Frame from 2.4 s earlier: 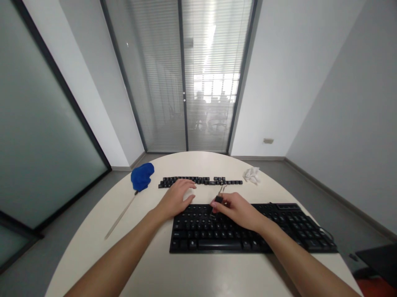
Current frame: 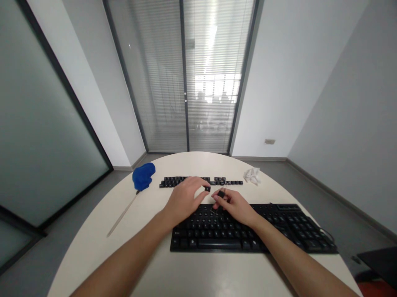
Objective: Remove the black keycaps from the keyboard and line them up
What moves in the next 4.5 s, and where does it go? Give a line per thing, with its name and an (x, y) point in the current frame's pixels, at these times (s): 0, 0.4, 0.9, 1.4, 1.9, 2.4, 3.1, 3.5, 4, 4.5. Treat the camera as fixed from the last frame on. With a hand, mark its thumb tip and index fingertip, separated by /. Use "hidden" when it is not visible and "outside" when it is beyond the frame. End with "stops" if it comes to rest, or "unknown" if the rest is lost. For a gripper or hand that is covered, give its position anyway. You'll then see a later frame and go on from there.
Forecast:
black binder clip: (221, 195) (222, 195) (221, 195) (221, 195) (221, 195) (223, 195) (223, 203) (223, 203) (214, 207) (216, 200)
black keyboard: (250, 229) (250, 229) (250, 229) (250, 229) (250, 229) (250, 229) (250, 229) (247, 229) (237, 228) (237, 229)
black keycap: (207, 189) (190, 183) (185, 186) stops
left hand: (208, 191)/(210, 187) (190, 186)/(192, 183) (186, 186)/(188, 184) (185, 186)/(187, 184) (184, 187)/(186, 182) (193, 189)/(194, 184) (212, 217)/(220, 212) (206, 214)/(217, 211) (197, 214)/(207, 210) (201, 216)/(207, 211)

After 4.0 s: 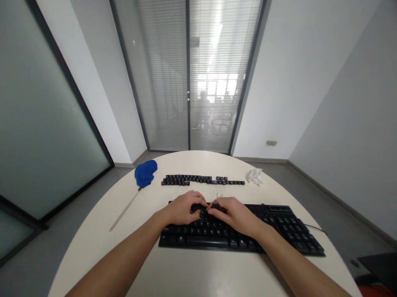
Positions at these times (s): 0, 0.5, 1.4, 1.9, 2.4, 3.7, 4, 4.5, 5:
black binder clip: (216, 206) (219, 200) (219, 201) (220, 196) (221, 195) stops
black keycap: hidden hidden hidden hidden hidden (212, 208) (212, 207) (213, 208) (194, 166)
left hand: (199, 212)/(209, 209) (202, 215)/(209, 210) (208, 214)/(208, 207) (207, 210)/(208, 206) (210, 213)/(212, 210) (213, 211)/(216, 207) (214, 210)/(215, 207) (214, 212)/(216, 208) (194, 169)/(195, 165)
right hand: (209, 211)/(210, 215) (212, 203)/(214, 213) (211, 204)/(208, 211) (213, 200)/(208, 194) (214, 198)/(210, 196) (216, 195)/(212, 196) (216, 194)/(211, 193) (215, 196)/(210, 197) (215, 192)/(212, 196)

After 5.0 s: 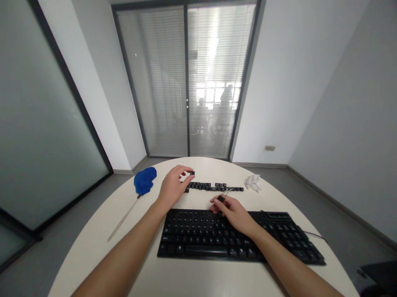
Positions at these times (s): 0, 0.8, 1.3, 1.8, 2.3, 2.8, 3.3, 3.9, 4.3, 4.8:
black binder clip: (221, 199) (220, 200) (220, 200) (220, 200) (221, 201) (224, 207) (222, 216) (221, 210) (221, 207) (224, 203)
black keycap: (192, 173) (193, 187) (191, 189) stops
left hand: (192, 176)/(193, 172) (193, 190)/(194, 187) (192, 191)/(193, 189) (192, 191)/(193, 189) (194, 192)/(194, 188) (207, 208)/(206, 210) (207, 207)/(207, 210) (207, 209)/(210, 209) (208, 213)/(211, 213) (218, 226)/(217, 221)
right hand: (214, 199)/(211, 203) (213, 201)/(211, 206) (213, 202)/(211, 207) (213, 201)/(211, 207) (214, 201)/(212, 208) (218, 212)/(221, 220) (216, 223)/(223, 227) unknown

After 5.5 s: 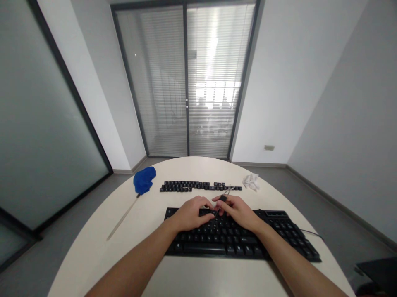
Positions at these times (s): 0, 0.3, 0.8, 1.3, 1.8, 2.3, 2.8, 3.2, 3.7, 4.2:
black keycap: hidden (213, 209) (214, 209) (214, 209) (214, 210) (215, 211) (202, 174) (198, 188) (194, 189) (193, 189)
left hand: (213, 216)/(214, 211) (212, 213)/(214, 206) (213, 211)/(215, 208) (213, 212)/(218, 207) (213, 211)/(216, 209) (216, 214)/(218, 211) (202, 177)/(202, 174) (197, 190)/(198, 188) (195, 191)/(195, 190) (194, 191)/(195, 189)

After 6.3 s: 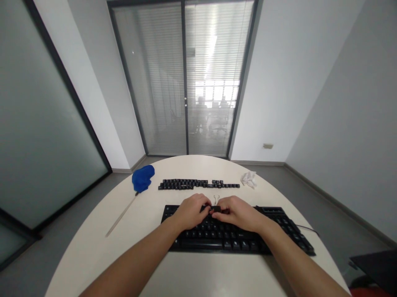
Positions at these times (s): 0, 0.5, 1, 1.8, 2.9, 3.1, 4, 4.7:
black binder clip: (216, 209) (217, 203) (219, 199) (221, 195) (219, 197) stops
black keycap: hidden hidden hidden (210, 207) (201, 184) (201, 177) (196, 187) (195, 187)
left hand: (208, 208)/(211, 207) (207, 211)/(208, 210) (211, 219)/(210, 213) (209, 211)/(214, 208) (201, 187)/(202, 185) (200, 178)/(201, 176) (196, 189)/(198, 187) (194, 189)/(196, 185)
right hand: (213, 215)/(222, 221) (212, 210)/(216, 218) (213, 204)/(214, 213) (214, 197)/(211, 197) (213, 198)/(214, 204) stops

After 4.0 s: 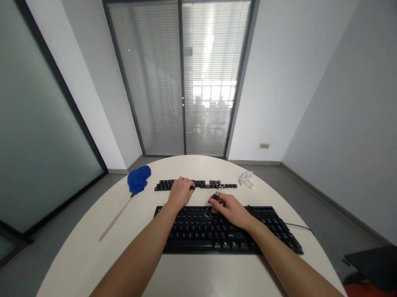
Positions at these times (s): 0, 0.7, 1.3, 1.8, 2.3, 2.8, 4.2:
black binder clip: (215, 197) (215, 197) (222, 200) (219, 205) (214, 208) (216, 203) (217, 200)
left hand: (193, 190)/(195, 187) (191, 190)/(193, 185) (207, 211)/(209, 203) (204, 214)/(207, 207) (202, 212)/(204, 207) (208, 222)/(209, 213) (211, 222)/(211, 216)
right hand: (210, 200)/(211, 205) (209, 200)/(210, 205) (216, 203)/(216, 209) (213, 209)/(215, 215) (210, 213)/(210, 216) (212, 208)/(217, 217) (213, 204)/(216, 210)

